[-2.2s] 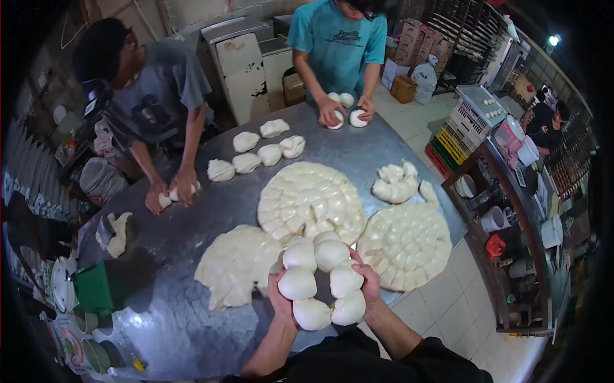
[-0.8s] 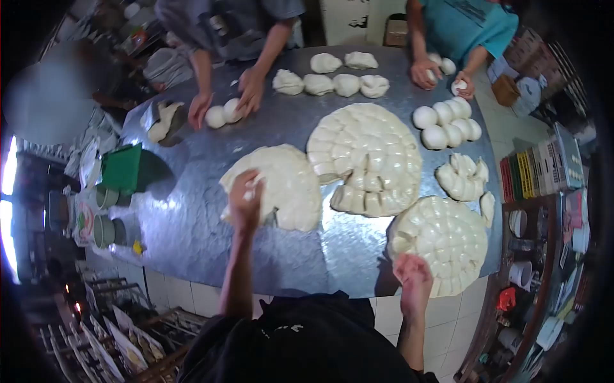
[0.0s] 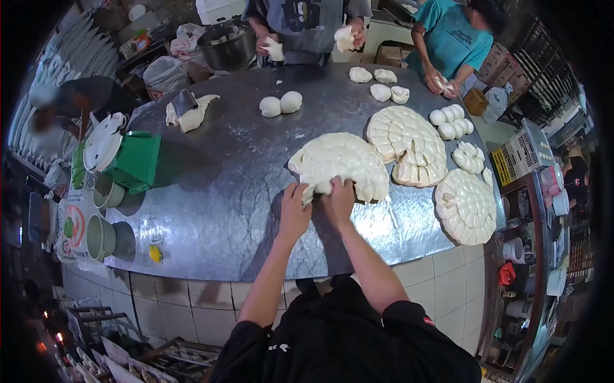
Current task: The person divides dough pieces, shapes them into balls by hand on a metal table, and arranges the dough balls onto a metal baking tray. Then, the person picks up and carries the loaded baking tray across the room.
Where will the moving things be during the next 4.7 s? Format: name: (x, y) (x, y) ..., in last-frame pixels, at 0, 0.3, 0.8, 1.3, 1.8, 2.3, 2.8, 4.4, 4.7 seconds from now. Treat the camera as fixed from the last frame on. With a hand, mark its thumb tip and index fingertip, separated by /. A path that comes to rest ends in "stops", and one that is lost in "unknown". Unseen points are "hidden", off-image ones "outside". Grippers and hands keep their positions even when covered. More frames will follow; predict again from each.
dough piece shaped into a ball: hidden hidden hidden (227, 197) (266, 243) (284, 224) (283, 233) hidden (258, 258)
dough piece shaped into a ball: hidden (375, 245) (410, 213) (414, 214) (412, 203) (403, 212) (399, 230) stops
left hand: (310, 203)/(307, 185) (306, 196)/(305, 183) (322, 149)/(311, 143) (216, 184)/(209, 183) (273, 246)/(259, 238) (299, 226)/(283, 222) (296, 237)/(281, 225) (286, 234)/(281, 232) (257, 248)/(241, 242)
right hand: (327, 188)/(334, 183) (380, 261)/(382, 258) (419, 238)/(424, 226) (325, 167)/(323, 149) (410, 200)/(420, 185) (395, 206)/(405, 209) (389, 207)/(402, 189) (398, 15)/(404, 7) (400, 15)/(406, 7)

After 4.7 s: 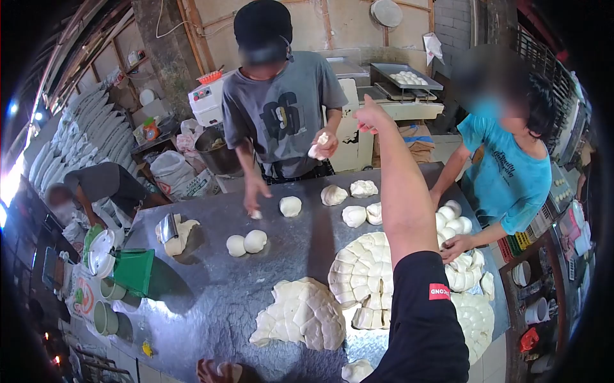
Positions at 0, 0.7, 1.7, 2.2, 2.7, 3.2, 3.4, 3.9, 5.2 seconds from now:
dough piece shaped into a ball: (231, 372) (250, 367) (233, 364) (244, 369) (239, 367) (255, 367) (249, 363) (252, 370) (275, 376)
dough piece shaped into a ball: (357, 371) (357, 371) (357, 371) (345, 378) (344, 369) outside (358, 379) (343, 378) (308, 380)
left hand: (226, 368)/(212, 361) (255, 362)/(245, 363) (230, 357)/(221, 352) (251, 377)/(243, 368) (231, 366)/(228, 364) (262, 370)/(249, 366) (245, 344)/(238, 344) (264, 379)/(257, 370) (274, 381)/(269, 373)
right hand: (358, 117)/(368, 98) (356, 325)/(359, 322) (351, 347)/(360, 343) (331, 372)/(344, 370) (341, 362)/(349, 358) (340, 380)/(351, 372) (361, 357)/(373, 355) (328, 378)/(344, 368) (312, 368)/(311, 367)

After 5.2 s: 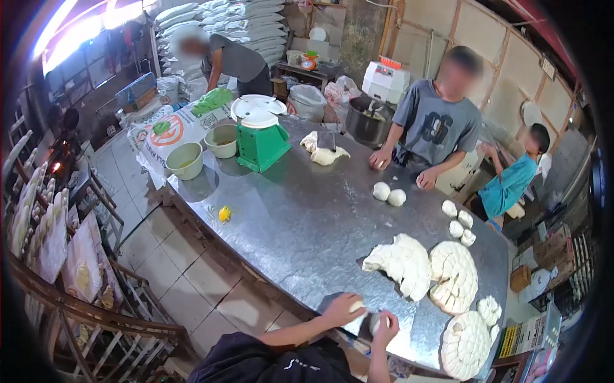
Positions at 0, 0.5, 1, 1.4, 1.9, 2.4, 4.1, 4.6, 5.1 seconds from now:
dough piece shaped into a ball: (355, 306) (356, 304) (356, 304) (356, 304) (356, 304) (356, 304) hidden hidden outside
dough piece shaped into a ball: (378, 324) (376, 315) (375, 314) (376, 314) (376, 314) (375, 314) hidden hidden outside
left hand: (365, 307)/(362, 298) (352, 287)/(350, 277) (340, 290)/(336, 283) stops
right hand: (388, 315)/(387, 314) (393, 312)/(396, 311) (377, 315)/(384, 308) (390, 317)/(408, 309) (423, 290)/(437, 286) (368, 322)/(381, 307) unknown

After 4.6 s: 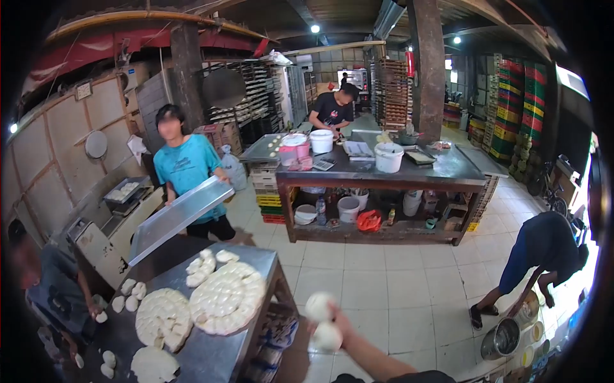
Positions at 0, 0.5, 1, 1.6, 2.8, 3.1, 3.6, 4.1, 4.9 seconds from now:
dough piece shaped into a ball: hidden (311, 313) outside outside outside stops
dough piece shaped into a ball: hidden (323, 336) outside outside outside stops
metal baking tray: (180, 218) (180, 218) (180, 218) (180, 218) (180, 218) (179, 247) (176, 244) (160, 320) hidden

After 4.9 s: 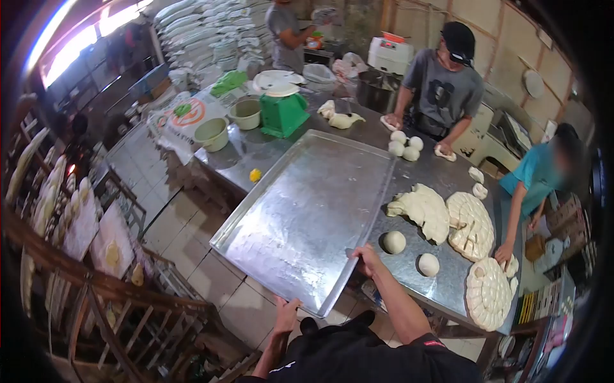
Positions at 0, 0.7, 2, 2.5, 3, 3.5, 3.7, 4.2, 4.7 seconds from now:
flat ragged slab of scored dough: (422, 211) (422, 211) (422, 211) (422, 211) (430, 216) (468, 205) (480, 212) (485, 227) (499, 187)
dough piece shaped into a ball: (394, 242) (394, 242) (384, 159) (392, 158) stops
dough piece shaped into a ball: (428, 264) (431, 265) (380, 172) (389, 169) stops
metal baking tray: (309, 216) (317, 197) stops
small torn dough piece: hidden hidden hidden hidden hidden hidden hidden (414, 207) (396, 135)
left hand: (300, 302)/(286, 283) (399, 252)/(397, 228) (382, 167)/(377, 154) (417, 213)/(417, 199) (398, 210)/(402, 201) (396, 196)/(395, 190) (414, 200)/(410, 189) (428, 194)/(424, 185) (411, 143)/(405, 123)
right hand: (353, 251)/(353, 244) (435, 271)/(443, 254) (418, 218)/(424, 211) (444, 240)/(454, 228) (448, 280)/(450, 275) (524, 263)/(526, 259) (539, 249)/(538, 245) (529, 214)/(529, 208) (532, 194)/(532, 187)

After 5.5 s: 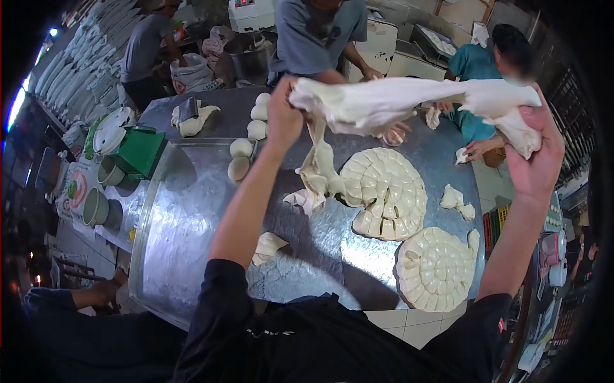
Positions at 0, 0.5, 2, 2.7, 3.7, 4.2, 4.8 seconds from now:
flat ragged slab of scored dough: (350, 115) (386, 52) (300, 199) (300, 199) (283, 204) (279, 201) (281, 197)
folded lump of dough: hidden hidden (350, 148) (315, 160) stops
torn strip of dough: hidden hidden hidden hidden (427, 310) (338, 269) (338, 269)
left hand: (307, 108)/(307, 93) (272, 14)/(275, 2) (346, 162)/(331, 139) (292, 204)/(288, 199) (312, 225)/(303, 228) (282, 226)/(276, 222) (280, 211)/(273, 196)
right hand: (529, 112)/(514, 80) (564, 149)/(556, 117) (362, 142)/(352, 123) (369, 220)/(371, 219) (443, 326)/(448, 310) (330, 237)/(325, 219) (315, 211)/(312, 207)

